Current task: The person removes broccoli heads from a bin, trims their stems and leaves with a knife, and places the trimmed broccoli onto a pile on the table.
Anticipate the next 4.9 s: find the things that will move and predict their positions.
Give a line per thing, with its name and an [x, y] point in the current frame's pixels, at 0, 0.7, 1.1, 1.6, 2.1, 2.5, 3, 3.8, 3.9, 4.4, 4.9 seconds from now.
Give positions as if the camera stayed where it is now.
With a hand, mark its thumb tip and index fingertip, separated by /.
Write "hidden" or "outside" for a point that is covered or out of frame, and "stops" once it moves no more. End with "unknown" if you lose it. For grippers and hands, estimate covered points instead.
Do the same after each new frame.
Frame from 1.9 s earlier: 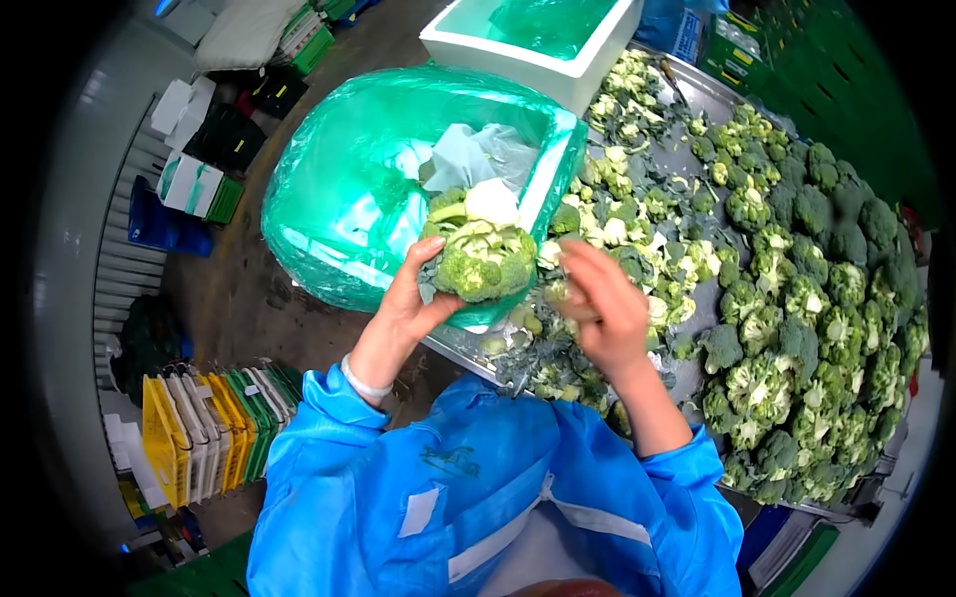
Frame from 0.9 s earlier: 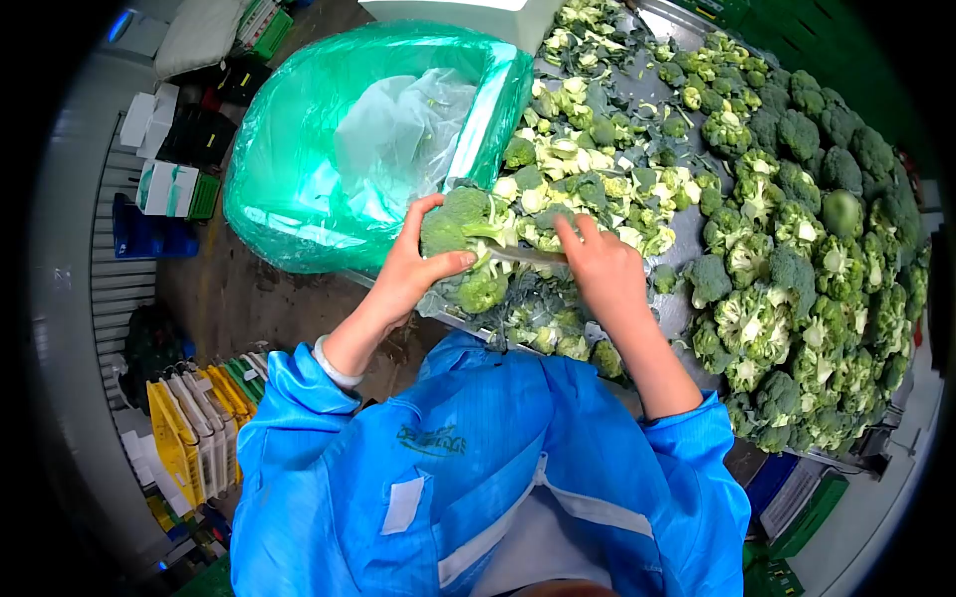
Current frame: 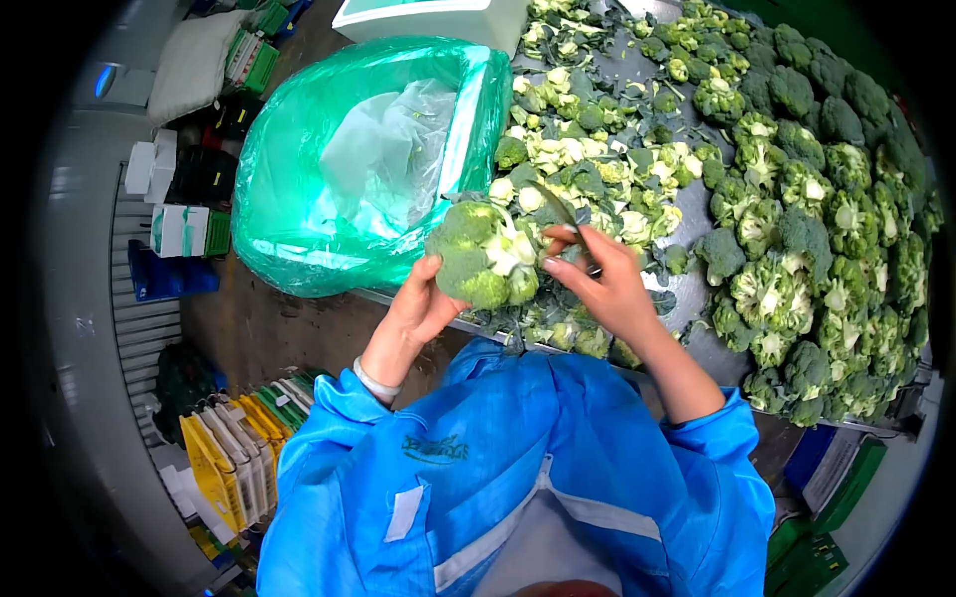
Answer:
curved knife: [568, 224] [554, 277] [579, 232] [708, 193] [794, 171] hidden hidden hidden hidden [453, 154] [510, 207]
broccoli head: [484, 254] [492, 265] [482, 239] [540, 244] [757, 144] [758, 92] [763, 100] stops
broccoli head: hidden hidden hidden hidden hidden hidden [370, 149] [372, 141] [383, 146] [353, 169] [467, 259]
translucent white plastic sheet: [385, 152] [385, 152] [385, 152] [385, 152] [385, 152] [385, 152] [434, 129] [302, 194] stops
left hand: [435, 255]/[473, 225] [471, 263]/[471, 226] [490, 274]/[452, 196] [498, 246]/[498, 208] [561, 234]/[567, 216] [352, 194]/[327, 174] [429, 155]/[428, 140] [401, 160]/[401, 116] [391, 151]/[375, 115] [286, 182]/[339, 148] [413, 244]/[454, 221]
right hand: [551, 266]/[552, 238] [591, 267]/[583, 247] [547, 275]/[567, 219] [555, 309]/[585, 224] [751, 174]/[783, 156] [774, 117]/[771, 86] [686, 126]/[671, 99] [544, 258]/[527, 229] [557, 277]/[543, 248] [416, 200]/[437, 140] [484, 268]/[482, 210]

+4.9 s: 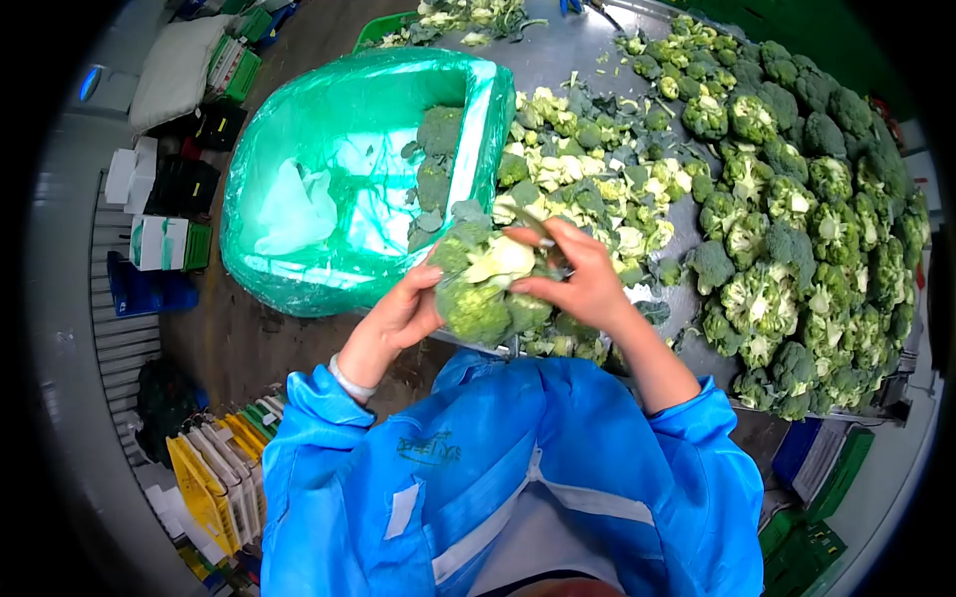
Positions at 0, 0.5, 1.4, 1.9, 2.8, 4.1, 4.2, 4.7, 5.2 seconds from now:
curved knife: [541, 231] [558, 293] [549, 279] [578, 256] [599, 248] [571, 309] [569, 308] [575, 299] hidden
broccoli head: [490, 281] [519, 294] [452, 263] [453, 268] [474, 255] [509, 317] [512, 319] [528, 304] [528, 284]
left hand: [438, 266]/[471, 241] [468, 268]/[503, 260] [444, 302]/[394, 223] [445, 330]/[394, 260] [452, 271]/[438, 202] [474, 249]/[509, 299] [477, 252]/[513, 301] [479, 270]/[508, 285] [485, 255]/[509, 276]
right hand: [515, 291]/[513, 234] [588, 286]/[579, 263] [581, 274]/[562, 250] [596, 285]/[581, 260] [618, 260]/[605, 235] [610, 277]/[614, 273] [608, 276]/[609, 272] [613, 281]/[618, 282] [589, 285]/[588, 277]

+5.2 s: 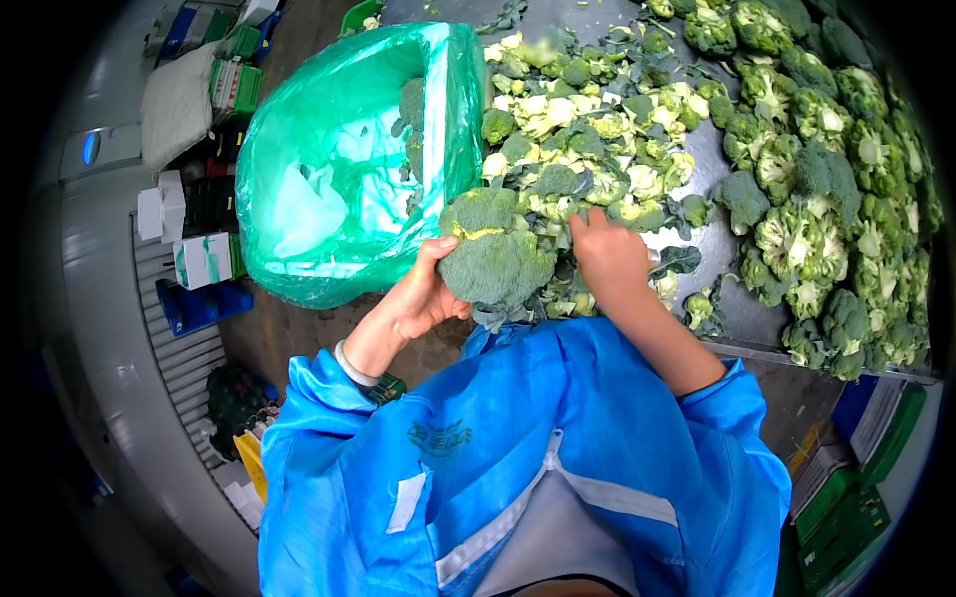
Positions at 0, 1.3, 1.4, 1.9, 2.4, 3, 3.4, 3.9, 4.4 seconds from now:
curved knife: hidden [552, 249] [555, 236] [592, 183] hidden hidden hidden [535, 154] [450, 142]
broccoli head: [494, 254] [487, 251] [495, 241] [520, 214] [847, 51] [806, 24] stops
broccoli head: [415, 154] [415, 154] [415, 154] [415, 154] [415, 154] [415, 154] [417, 157] [271, 180] [317, 196]
left hand: [448, 230]/[489, 244] [479, 304]/[490, 267] [482, 294]/[502, 257] [496, 257]/[522, 260] [509, 258]/[524, 204] [353, 193]/[341, 180] [439, 165]/[409, 131] [281, 174]/[257, 164] [293, 214]/[329, 164]
right hand: [587, 240]/[583, 231] [593, 242]/[593, 235] [595, 234]/[593, 227] [549, 230]/[553, 201] unknown

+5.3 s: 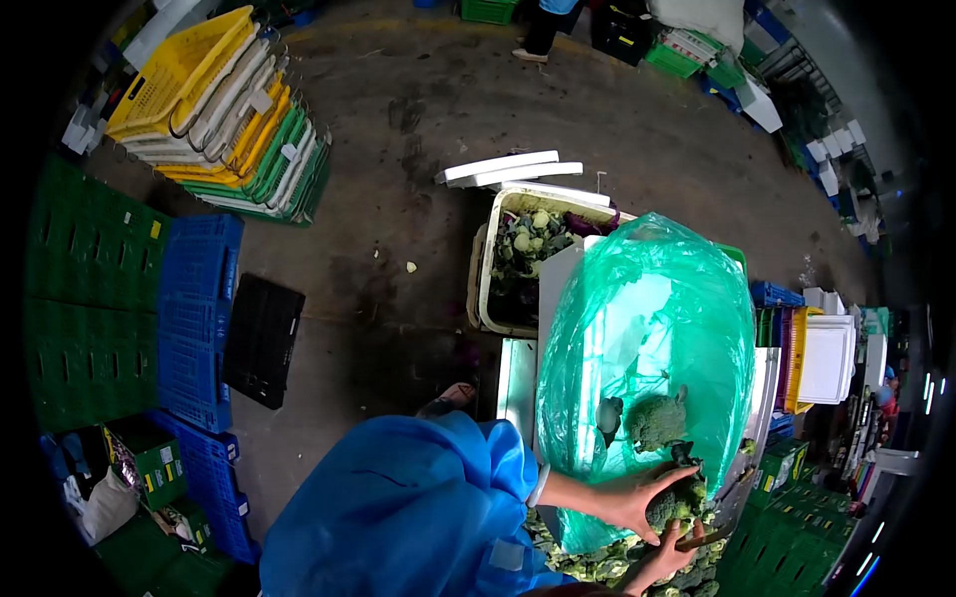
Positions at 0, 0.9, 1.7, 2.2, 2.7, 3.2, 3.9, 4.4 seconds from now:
curved knife: [705, 539] hidden hidden [703, 503] [639, 542] [645, 535] [650, 578] outside
broccoli head: [677, 503] [652, 485] [661, 463] [663, 458] [646, 496] [673, 487] [670, 536] [633, 589]
left hand: [650, 536]/[696, 465] [639, 508]/[672, 447] [647, 492]/[677, 431] [661, 476]/[667, 426] [654, 495]/[659, 478] [659, 525]/[696, 446] [636, 562]/[697, 534] outside/[670, 573]
right hand: [682, 521]/[700, 520] [656, 520]/[652, 523] [673, 506]/[673, 499] [680, 493]/[684, 487] [636, 556]/[663, 546] [625, 561]/[642, 547] [642, 593]/[663, 582] outside

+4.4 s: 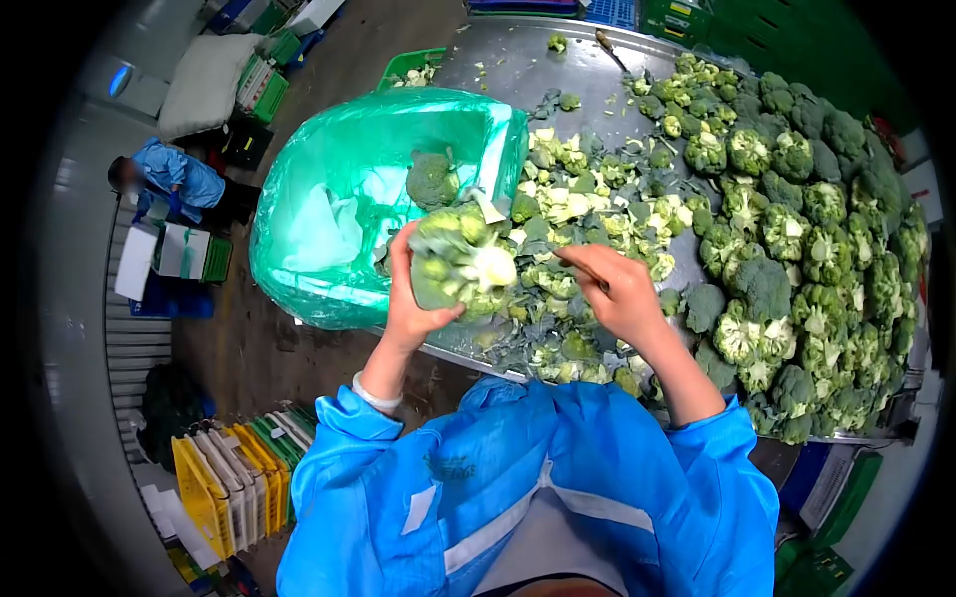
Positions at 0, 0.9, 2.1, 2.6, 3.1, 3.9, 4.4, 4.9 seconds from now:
curved knife: [565, 260] hidden hidden hidden [586, 258] [557, 290] [560, 314] [567, 328]
broccoli head: [462, 263] [475, 293] [832, 153] [831, 162] stops
broccoli head: [433, 179] [433, 179] [433, 179] [432, 178] [417, 190] [461, 261] [480, 288] [510, 326]
left hand: [462, 307]/[416, 219] [445, 275]/[474, 270] [408, 249]/[405, 232] [441, 183]/[401, 163] [387, 181]/[408, 175] [461, 304]/[424, 222] [450, 272]/[463, 258] [500, 287]/[519, 305]
right hand: [577, 278]/[563, 248] [629, 282]/[615, 258] [844, 171]/[846, 150] [794, 176]/[785, 144] [606, 263]/[583, 231] [587, 291]/[563, 263] [596, 301]/[572, 279] [606, 300]/[588, 278]

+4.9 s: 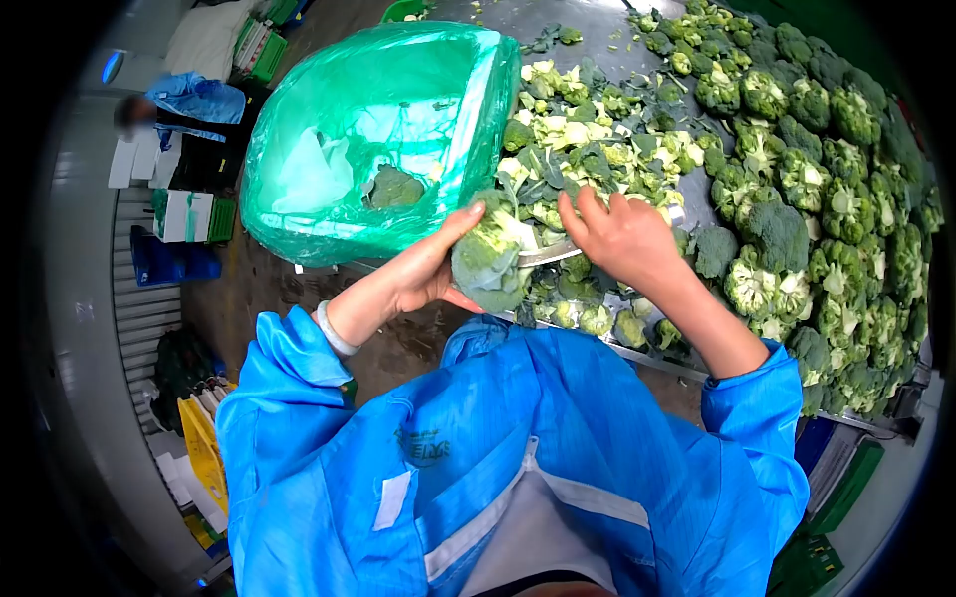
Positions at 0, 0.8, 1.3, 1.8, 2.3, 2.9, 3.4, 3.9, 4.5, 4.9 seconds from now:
curved knife: [553, 252] [565, 199] [560, 245] [571, 239] [562, 233] [553, 228] [552, 245] [548, 246] [579, 219] [599, 202]
broccoli head: [494, 254] [504, 239] [487, 241] [487, 219] [495, 225] [487, 237] [493, 231] [506, 270] [527, 212] [544, 222]
left hand: [474, 203]/[502, 229] [457, 226]/[488, 201] [435, 205]/[490, 209] [441, 187]/[519, 211] [440, 195]/[508, 211] [439, 199]/[513, 227] [439, 189]/[513, 216] [504, 262]/[540, 269] [476, 182]/[541, 210] [522, 244]/[518, 171]
right hand: [598, 222]/[577, 195] [542, 209]/[531, 214] [607, 247]/[592, 224] [598, 248]/[588, 220] [596, 238]/[594, 209] [579, 254]/[574, 229] [595, 247]/[587, 226] [579, 229]/[574, 199] [551, 236]/[556, 191] [574, 203]/[578, 228]

